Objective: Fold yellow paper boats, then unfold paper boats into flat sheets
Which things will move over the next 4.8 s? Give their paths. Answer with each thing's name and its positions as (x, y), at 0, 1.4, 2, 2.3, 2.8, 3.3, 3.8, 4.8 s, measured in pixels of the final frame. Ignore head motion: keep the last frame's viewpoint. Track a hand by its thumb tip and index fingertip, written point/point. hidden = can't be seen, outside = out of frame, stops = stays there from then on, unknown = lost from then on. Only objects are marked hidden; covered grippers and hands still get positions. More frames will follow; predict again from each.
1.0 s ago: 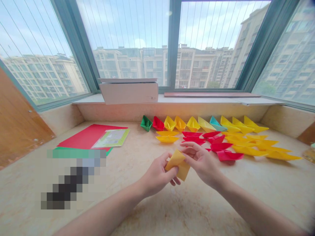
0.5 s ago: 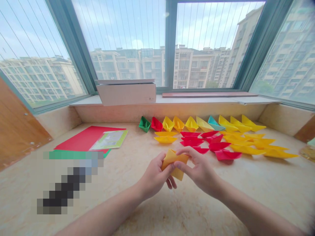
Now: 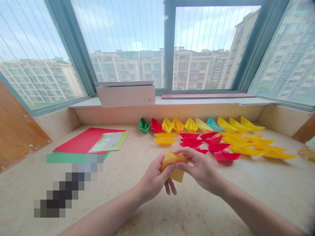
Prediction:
folded yellow paper: (174, 165) (173, 167) (179, 177) (182, 179) (181, 178) (182, 175) (178, 172) (180, 162)
left hand: (176, 163)/(176, 162) (176, 162)/(172, 163) (182, 174)/(176, 171) (178, 166)/(178, 171) (178, 166)/(175, 171) (175, 161)/(173, 172) (172, 159)/(172, 168) (181, 176)/(178, 166)
right hand: (176, 164)/(174, 154) (181, 159)/(179, 167) (176, 167)/(174, 168) (176, 164)/(176, 169) (177, 159)/(176, 164) (179, 157)/(179, 165) (179, 156)/(175, 159) (183, 149)/(180, 152)

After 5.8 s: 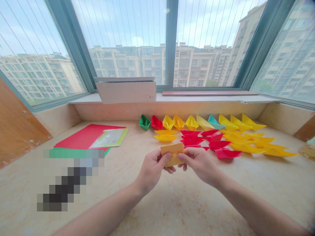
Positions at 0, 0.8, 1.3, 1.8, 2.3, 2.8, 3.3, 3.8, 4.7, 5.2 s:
folded yellow paper: (173, 155) (174, 162) (174, 159) (178, 166) (178, 164) (176, 167) (176, 169) (177, 168) (174, 157) (176, 155)
left hand: (173, 153)/(174, 154) (175, 157)/(174, 155) (174, 155)/(174, 154) (179, 164)/(178, 163) (176, 159)/(175, 162) (174, 157)/(172, 163) (172, 156)/(169, 168) (170, 154)/(166, 168) (173, 154)/(171, 155) (170, 153)/(172, 151)
right hand: (177, 155)/(178, 163) (180, 153)/(178, 144) (179, 153)/(178, 153) (178, 156)/(173, 157) (175, 163)/(171, 157) (175, 166)/(169, 155) (175, 168)/(169, 158) (177, 157)/(173, 153) (179, 154)/(173, 151) (182, 151)/(178, 148)

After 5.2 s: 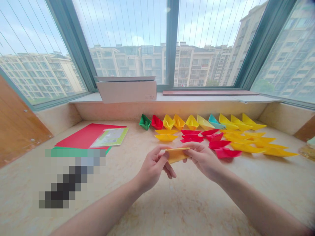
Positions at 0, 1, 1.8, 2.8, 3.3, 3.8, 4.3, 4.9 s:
folded yellow paper: (176, 155) (177, 151) (174, 156) (178, 155) (180, 155) (180, 158) (178, 167) (174, 170)
left hand: (171, 152)/(172, 151) (177, 162)/(174, 147) (180, 162)/(177, 170) (180, 164)/(179, 179) (179, 163)/(179, 176) (180, 164)/(173, 180) (180, 165)/(175, 185) (175, 162)/(175, 182)
right hand: (183, 150)/(179, 148) (182, 148)/(176, 147) (179, 153)/(176, 152) (181, 154)/(183, 175) (185, 151)/(187, 171) (187, 150)/(186, 169) (182, 158)/(185, 180) (177, 158)/(178, 181)

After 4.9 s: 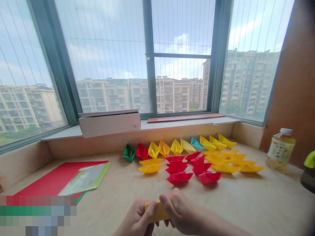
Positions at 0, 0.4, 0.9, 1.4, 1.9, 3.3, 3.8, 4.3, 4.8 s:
folded yellow paper: (158, 212) (157, 215) (154, 203) (156, 199) (155, 201) (161, 200) (161, 194) (155, 190) (155, 192)
left hand: (158, 202)/(160, 229) (160, 207)/outside (159, 202)/(156, 228) (155, 193)/(152, 224) (159, 202)/(161, 235) (162, 203)/(164, 203) (158, 196)/(160, 193) (148, 185)/(147, 173) (157, 194)/(152, 177)
right hand: (159, 196)/(164, 227) (157, 204)/(168, 228) (157, 201)/(163, 219) (160, 202)/(169, 226) (162, 197)/(165, 220) (158, 206)/(167, 210) (160, 199)/(165, 205) (165, 187)/(161, 176) (171, 189)/(168, 188)

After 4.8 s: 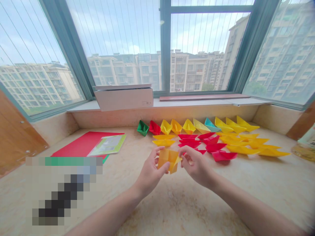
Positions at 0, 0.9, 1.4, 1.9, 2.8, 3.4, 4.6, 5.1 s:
folded yellow paper: (168, 161) (162, 156) (165, 152) (162, 159) (167, 161) (168, 162) (166, 166) (166, 164)
left hand: (171, 162)/(165, 149) (147, 145)/(152, 142) (156, 155)/(156, 139) (165, 154)/(165, 157) (169, 161)/(167, 160) (174, 165)/(172, 164) (168, 164)/(169, 161) (170, 165)/(169, 164)
right hand: (183, 160)/(181, 158) (176, 166)/(169, 154) (178, 159)/(172, 149) (176, 164)/(169, 162) (183, 156)/(182, 162) (183, 154)/(182, 161) (177, 164)/(172, 160) (176, 158)/(174, 164)

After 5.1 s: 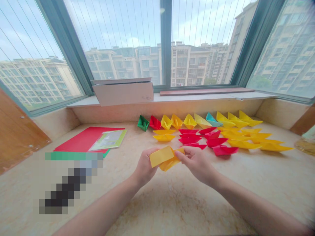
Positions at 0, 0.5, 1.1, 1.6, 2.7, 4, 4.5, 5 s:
folded yellow paper: (166, 158) (165, 157) (165, 157) (165, 159) (170, 170) (170, 168) (169, 169) (171, 166)
left hand: (169, 159)/(168, 158) (170, 158)/(169, 158) (164, 147)/(167, 150) (159, 145)/(162, 145) (165, 161)/(167, 162) unknown
right hand: (175, 153)/(174, 158) (177, 149)/(175, 152) (175, 160)/(170, 154) (176, 162)/(169, 159) (175, 165)/(178, 171) (177, 162)/(182, 168) (176, 157)/(178, 163) (172, 170)/(174, 170)

